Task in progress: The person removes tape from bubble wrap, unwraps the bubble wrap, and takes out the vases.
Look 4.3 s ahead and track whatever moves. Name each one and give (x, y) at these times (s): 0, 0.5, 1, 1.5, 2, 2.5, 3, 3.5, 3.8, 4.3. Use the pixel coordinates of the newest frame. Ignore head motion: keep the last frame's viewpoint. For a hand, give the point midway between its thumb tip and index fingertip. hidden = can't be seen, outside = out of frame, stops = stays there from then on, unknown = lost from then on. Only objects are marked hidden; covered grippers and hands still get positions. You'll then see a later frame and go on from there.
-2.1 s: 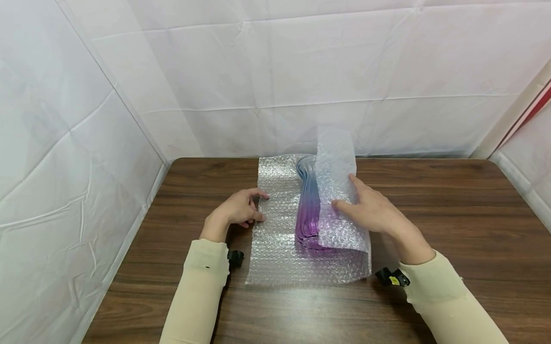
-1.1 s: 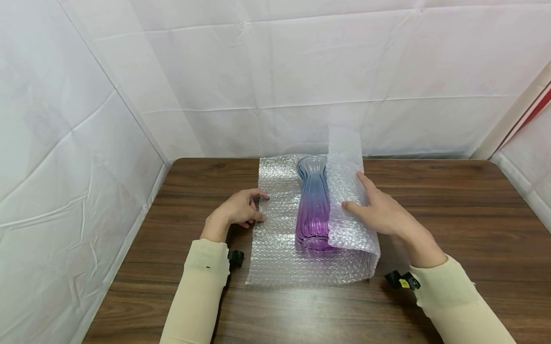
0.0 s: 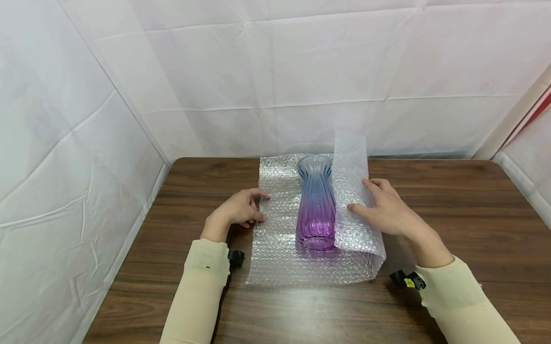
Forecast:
right hand: (356, 190) (353, 191) (353, 192) (356, 192) (357, 191) (359, 193) (361, 194) (364, 197) (366, 199) (367, 201)

